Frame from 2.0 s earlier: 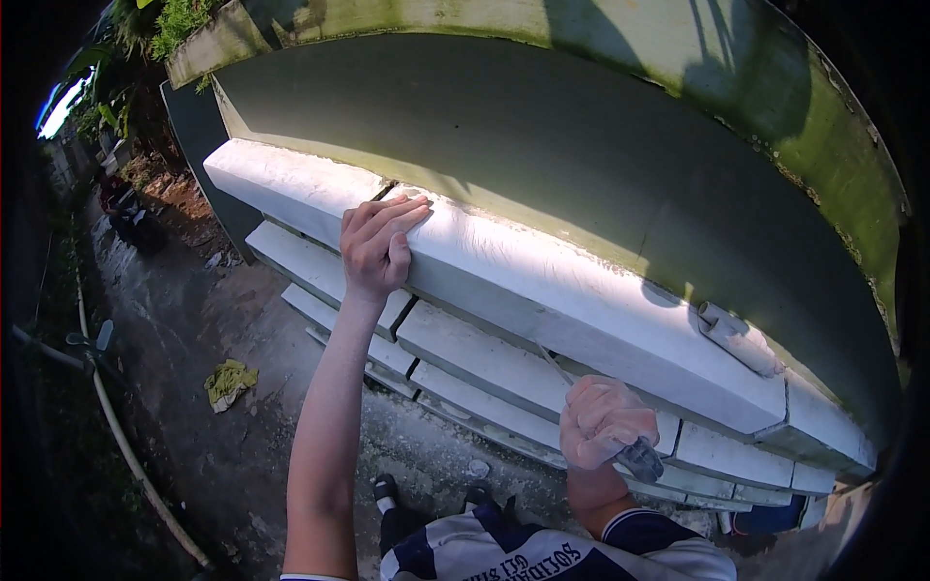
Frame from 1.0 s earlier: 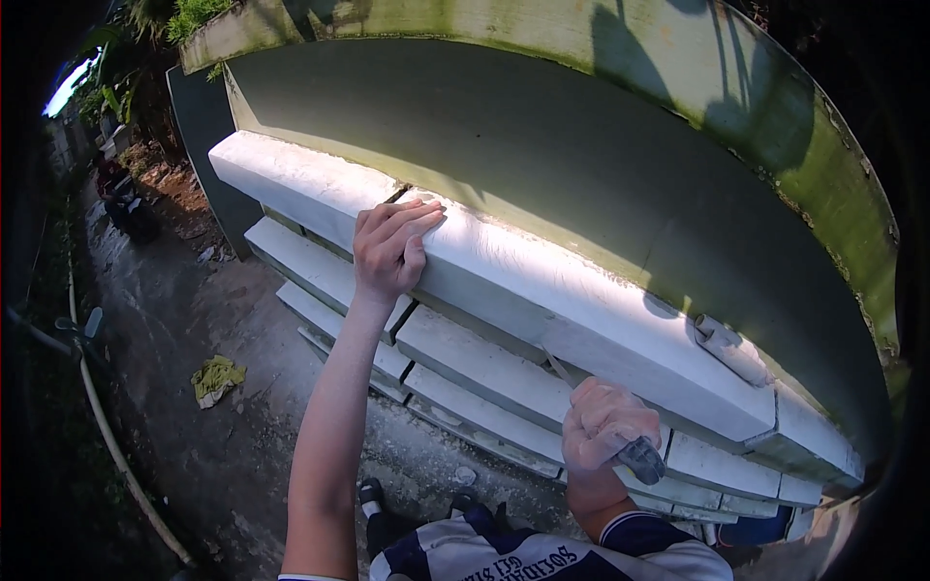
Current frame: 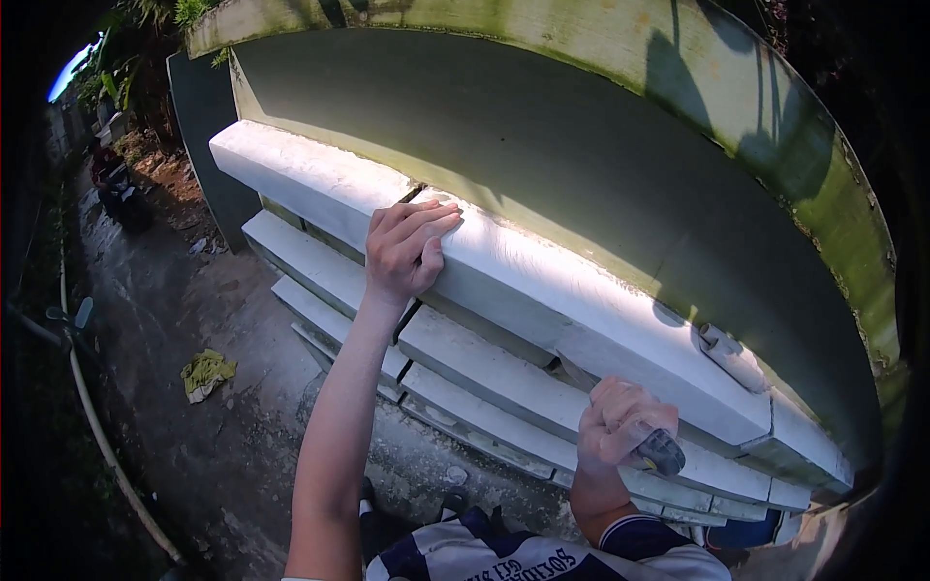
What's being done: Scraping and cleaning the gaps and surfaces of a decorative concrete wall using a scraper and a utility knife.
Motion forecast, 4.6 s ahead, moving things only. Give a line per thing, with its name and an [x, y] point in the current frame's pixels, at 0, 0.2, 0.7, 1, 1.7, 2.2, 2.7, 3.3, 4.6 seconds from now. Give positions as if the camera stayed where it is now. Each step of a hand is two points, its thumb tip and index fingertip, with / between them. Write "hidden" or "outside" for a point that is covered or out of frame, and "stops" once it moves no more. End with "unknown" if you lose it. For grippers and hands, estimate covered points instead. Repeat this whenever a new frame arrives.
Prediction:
metal scraper with grey and yellow handle: [634, 427] [627, 432] [632, 428] [627, 411] [658, 459] [642, 374] [636, 420] [634, 432] [624, 448]
right hand: [637, 427]/[628, 422] [633, 428]/[621, 425] [642, 429]/[625, 425] [644, 419]/[632, 422] [663, 440]/[644, 446] [656, 334]/[667, 359] [680, 396]/[677, 416] [682, 426]/[677, 432] [666, 437]/[664, 445]

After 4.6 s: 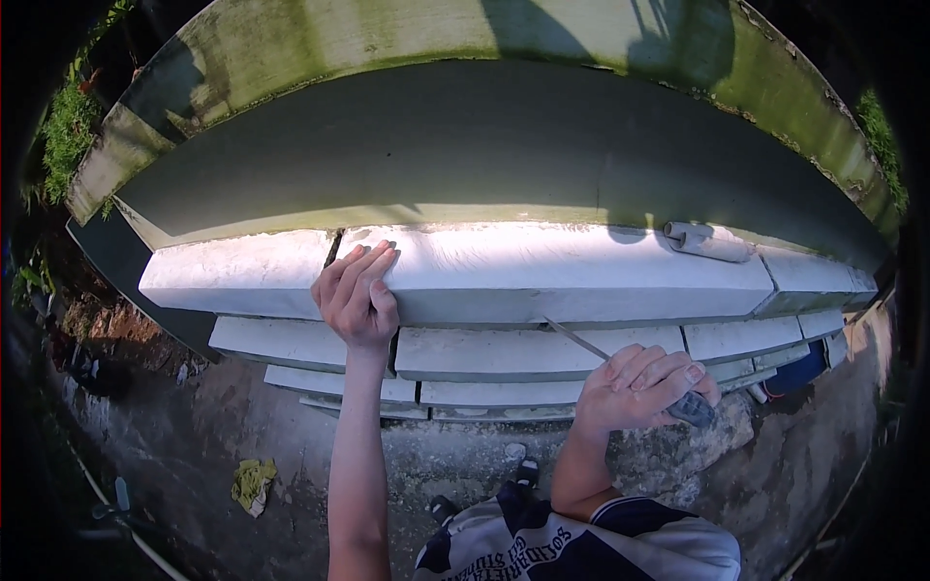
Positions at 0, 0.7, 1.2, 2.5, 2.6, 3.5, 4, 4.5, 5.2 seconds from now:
metal scraper with grey and yellow handle: [644, 379] [643, 373] [631, 359] [619, 363] [645, 386] [630, 365] [634, 385] [628, 392] [630, 377]
right hand: [679, 352]/[680, 359] [685, 357]/[690, 368] [673, 340]/[677, 351] [653, 340]/[663, 353] [671, 358]/[678, 373] [654, 338]/[660, 353] [650, 355]/[655, 365] [643, 356]/[652, 369] [656, 358]/[663, 371]

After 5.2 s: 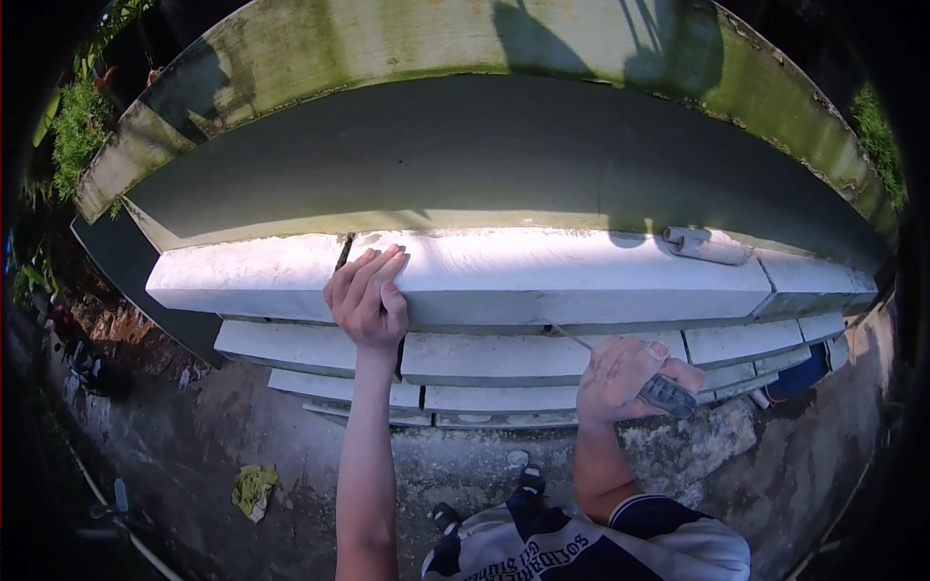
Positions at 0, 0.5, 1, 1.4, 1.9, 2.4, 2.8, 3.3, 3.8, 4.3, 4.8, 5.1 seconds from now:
metal scraper with grey and yellow handle: [631, 373] [614, 355] [636, 384] [611, 348] [620, 375] [645, 390] [630, 368] [623, 379] [633, 373] [628, 351] [649, 373] [646, 373]
right hand: [655, 355]/[663, 368] [628, 327]/[633, 341] [650, 346]/[659, 362] [628, 325]/[636, 340] [634, 340]/[642, 355] [666, 360]/[673, 378] [646, 339]/[652, 353] [632, 336]/[642, 354] [662, 352]/[667, 367] [642, 319]/[649, 333] [667, 332]/[673, 352] [653, 325]/[660, 345]

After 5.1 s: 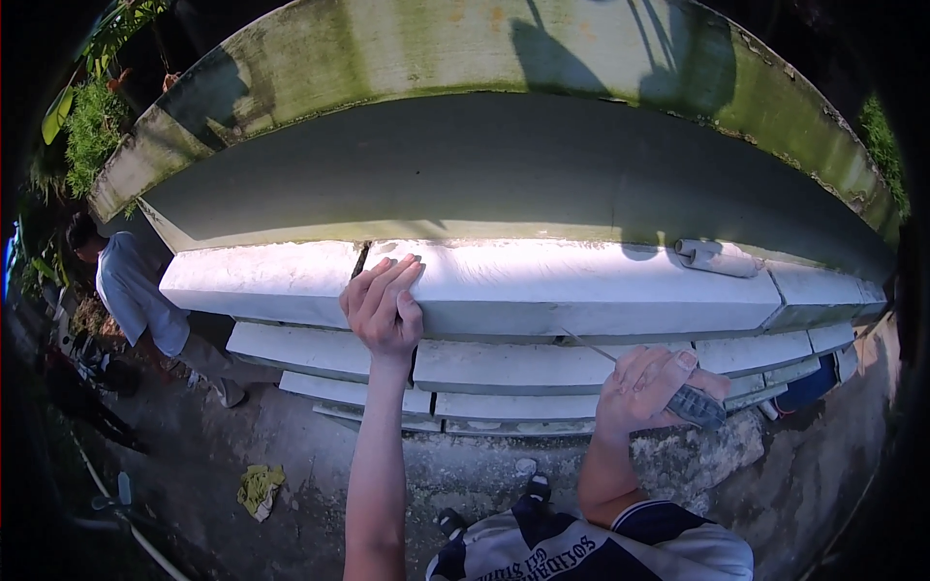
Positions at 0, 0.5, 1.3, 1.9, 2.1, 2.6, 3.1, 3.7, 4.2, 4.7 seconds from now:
metal scraper with grey and yellow handle: [655, 383] [639, 393] [634, 392] [638, 392] [641, 388] [617, 359] [644, 404] [655, 425] [656, 344] [651, 345]
left hand: [402, 287]/[415, 266] [404, 287]/[417, 265] [404, 287]/[417, 265] [404, 287]/[417, 265] [405, 286]/[417, 264] [403, 285]/[415, 264] [476, 312]/[464, 273] [406, 342]/[376, 306] [349, 284]/[359, 262] [343, 283]/[356, 262]
right hand: [663, 336]/[670, 356] [642, 355]/[655, 370] [634, 343]/[647, 360] [646, 347]/[657, 365] [649, 348]/[662, 364] [626, 326]/[641, 347] [633, 372]/[647, 386] [635, 421]/[639, 420] [737, 341]/[703, 371] [722, 374]/[692, 387]

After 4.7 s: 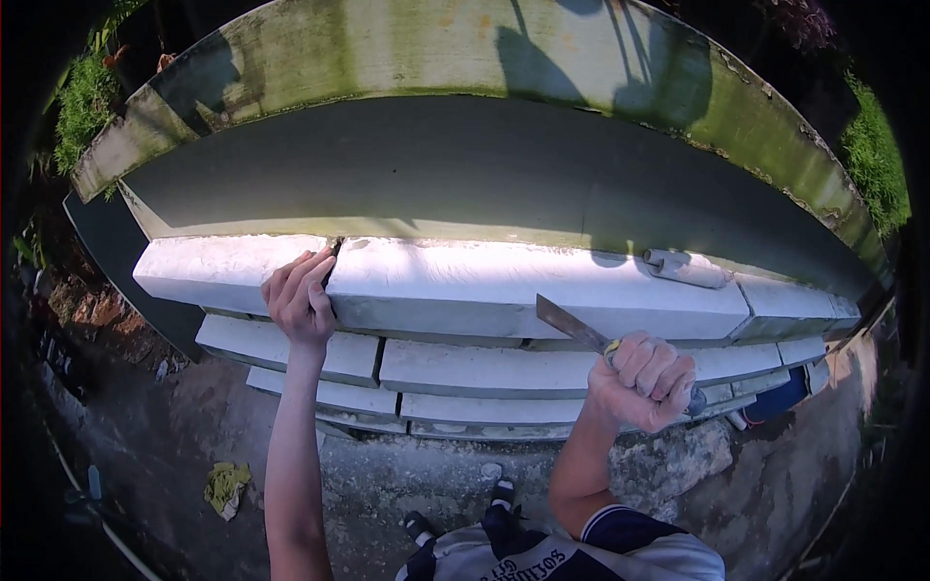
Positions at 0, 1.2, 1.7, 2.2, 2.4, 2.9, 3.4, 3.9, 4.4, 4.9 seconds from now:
metal scraper with grey and yellow handle: [616, 350] [588, 363] [595, 365] [591, 363] [589, 387] [540, 441] [499, 477] [496, 464] [423, 428] [394, 432]
left hand: [314, 279]/[328, 259] [306, 283]/[320, 262] [307, 283]/[321, 262] [307, 282]/[322, 260] [306, 283]/[321, 262] [341, 294]/[331, 260] [346, 264]/[346, 237] [338, 262]/[353, 248] [330, 264]/[348, 246] [344, 305]/[354, 261]
right hand: [687, 380]/[657, 392] [641, 412]/[621, 419] [643, 424]/[624, 429] [640, 427]/[620, 427] [624, 424]/[603, 425] [531, 459]/[529, 444] [506, 463]/[505, 468] [510, 480]/[497, 474] [404, 444]/[438, 417] [378, 454]/[398, 455]

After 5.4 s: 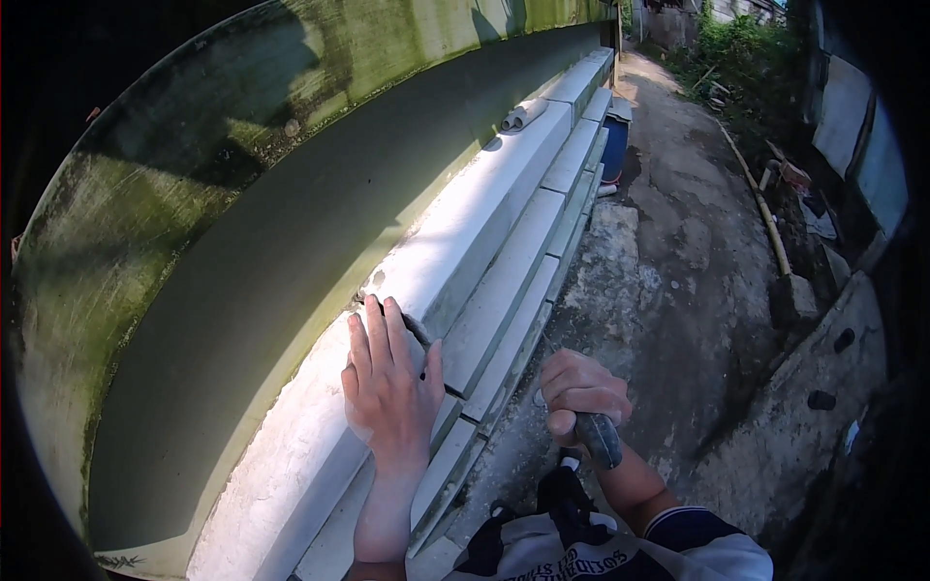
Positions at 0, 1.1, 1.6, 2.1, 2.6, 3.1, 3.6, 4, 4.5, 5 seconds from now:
metal scraper with grey and yellow handle: [586, 413] [481, 351] [514, 263] [530, 284] [489, 333] [486, 399] [468, 357] [499, 299] [491, 332] [560, 294]
left hand: [428, 349]/[385, 303] [433, 346]/[375, 318] [431, 348]/[377, 315] [429, 349]/[375, 319] [432, 344]/[378, 319] [428, 352]/[377, 320] [419, 353]/[379, 320] [427, 349]/[376, 316] [419, 358]/[375, 318] [420, 362]/[379, 309]
right hand: [533, 415]/[552, 411] [490, 340]/[470, 358] [478, 267]/[493, 280] [488, 273]/[512, 288] [446, 374]/[475, 377] [444, 421]/[467, 420] [445, 363]/[462, 374] [461, 298]/[475, 312] [454, 342]/[478, 331] [543, 277]/[546, 286]

